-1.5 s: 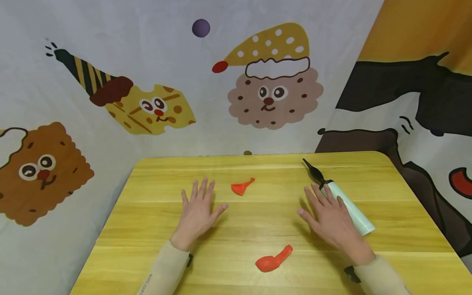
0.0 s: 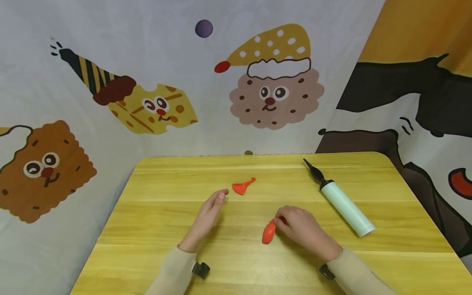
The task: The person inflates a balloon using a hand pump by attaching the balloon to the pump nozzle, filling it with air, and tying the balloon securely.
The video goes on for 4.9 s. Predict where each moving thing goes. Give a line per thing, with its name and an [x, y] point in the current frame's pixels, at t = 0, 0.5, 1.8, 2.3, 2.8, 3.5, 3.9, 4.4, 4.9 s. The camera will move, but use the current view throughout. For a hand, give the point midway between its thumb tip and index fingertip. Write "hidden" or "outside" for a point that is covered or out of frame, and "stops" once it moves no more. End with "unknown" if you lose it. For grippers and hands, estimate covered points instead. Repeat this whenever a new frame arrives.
red balloon: [269, 232] [268, 214] [279, 218] [247, 201] [237, 177] [227, 188] [221, 188] stops
mint green hand pump: [341, 202] [341, 202] [341, 202] [341, 202] [341, 202] [338, 198] [338, 199] [336, 199] [309, 211]
left hand: [226, 193] [232, 195] [275, 221] [252, 200] [233, 179] [227, 185] [223, 185] [222, 183] [224, 179]
right hand: [277, 222] [279, 208] [323, 203] [322, 202] [323, 202] [339, 192] [341, 201] [340, 203] [309, 212]

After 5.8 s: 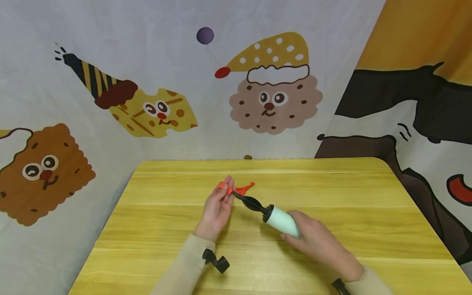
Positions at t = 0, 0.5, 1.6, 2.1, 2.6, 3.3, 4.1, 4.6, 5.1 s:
red balloon: [224, 187] [228, 186] [236, 174] [227, 177] [230, 175] [230, 173] [226, 177] [219, 176] [218, 173]
mint green hand pump: [283, 222] [281, 222] [279, 217] [273, 219] [271, 218] [272, 218] [268, 219] [262, 221] [258, 219]
left hand: [226, 183] [227, 182] [235, 185] [237, 179] [238, 179] [239, 178] [233, 177] [228, 180] [223, 174]
right hand: [286, 227] [282, 226] [278, 220] [272, 223] [268, 221] [269, 221] [267, 222] [262, 224] [261, 228]

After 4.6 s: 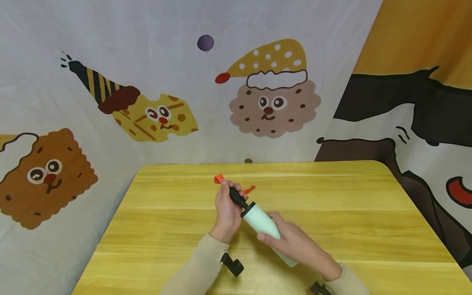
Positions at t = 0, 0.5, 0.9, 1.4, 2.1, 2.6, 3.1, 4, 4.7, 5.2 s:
red balloon: [219, 179] [218, 176] [212, 174] [195, 160] [196, 172] [201, 173] [214, 171] [201, 155] [210, 174] [190, 156]
mint green hand pump: [262, 224] [258, 221] [254, 220] [252, 224] [255, 225] [249, 222] [249, 220] [251, 222] [249, 219] [256, 228]
left hand: [229, 183] [224, 176] [223, 179] [213, 175] [202, 170] [211, 173] [221, 177] [217, 171] [220, 175] [206, 169]
right hand: [262, 226] [261, 230] [257, 229] [256, 233] [259, 235] [253, 231] [250, 229] [254, 230] [253, 229] [263, 240]

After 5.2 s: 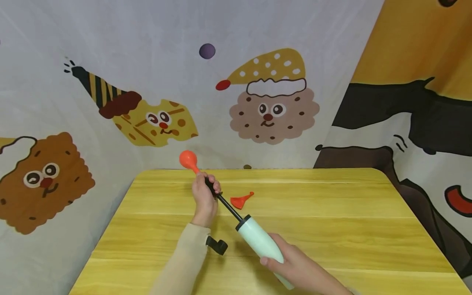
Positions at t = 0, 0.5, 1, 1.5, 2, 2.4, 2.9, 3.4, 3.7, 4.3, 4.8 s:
red balloon: [189, 161] [202, 161] [177, 163] [197, 163] [189, 163] [185, 163] [202, 167] [182, 163] [173, 167] [198, 170] [183, 163]
mint green hand pump: [254, 235] [248, 227] [246, 235] [246, 225] [248, 231] [253, 239] [249, 227] [248, 232] [255, 240] [247, 228] [247, 234]
left hand: [205, 174] [218, 180] [194, 175] [216, 180] [207, 179] [202, 178] [220, 186] [202, 179] [196, 180] [218, 189] [203, 180]
right hand: [262, 248] [251, 233] [253, 245] [250, 232] [253, 243] [259, 253] [251, 238] [256, 248] [263, 258] [249, 241] [253, 250]

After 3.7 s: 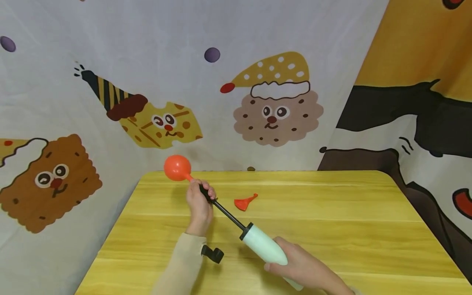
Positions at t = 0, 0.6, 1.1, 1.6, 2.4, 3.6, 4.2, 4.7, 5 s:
red balloon: [178, 168] [203, 171] [187, 164] [196, 164] [186, 166] [189, 166] [192, 167] [200, 170] [185, 164]
mint green hand pump: [259, 242] [250, 229] [251, 235] [258, 239] [250, 235] [252, 233] [256, 236] [248, 228] [251, 234]
left hand: [200, 181] [222, 191] [207, 181] [215, 183] [205, 181] [209, 181] [212, 184] [221, 189] [206, 180]
right hand: [267, 259] [253, 243] [257, 252] [262, 253] [256, 249] [258, 247] [261, 250] [251, 239] [257, 247]

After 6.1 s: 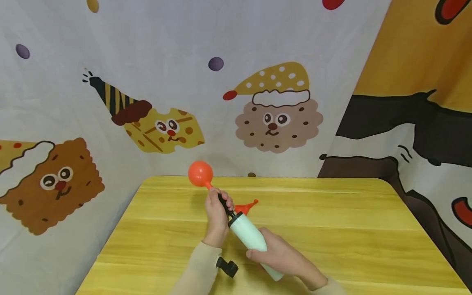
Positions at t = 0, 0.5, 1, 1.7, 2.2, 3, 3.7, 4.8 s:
red balloon: [201, 174] [190, 173] [205, 174] [183, 175] [203, 174] [185, 178] [202, 181] [201, 177]
mint green hand pump: [248, 234] [260, 246] [252, 234] [257, 248] [250, 236] [264, 253] [253, 241] [253, 240]
left hand: [219, 191] [210, 188] [224, 194] [206, 191] [222, 196] [207, 194] [225, 202] [224, 200]
right hand: [251, 248] [266, 264] [253, 247] [263, 266] [249, 248] [271, 270] [254, 253] [255, 252]

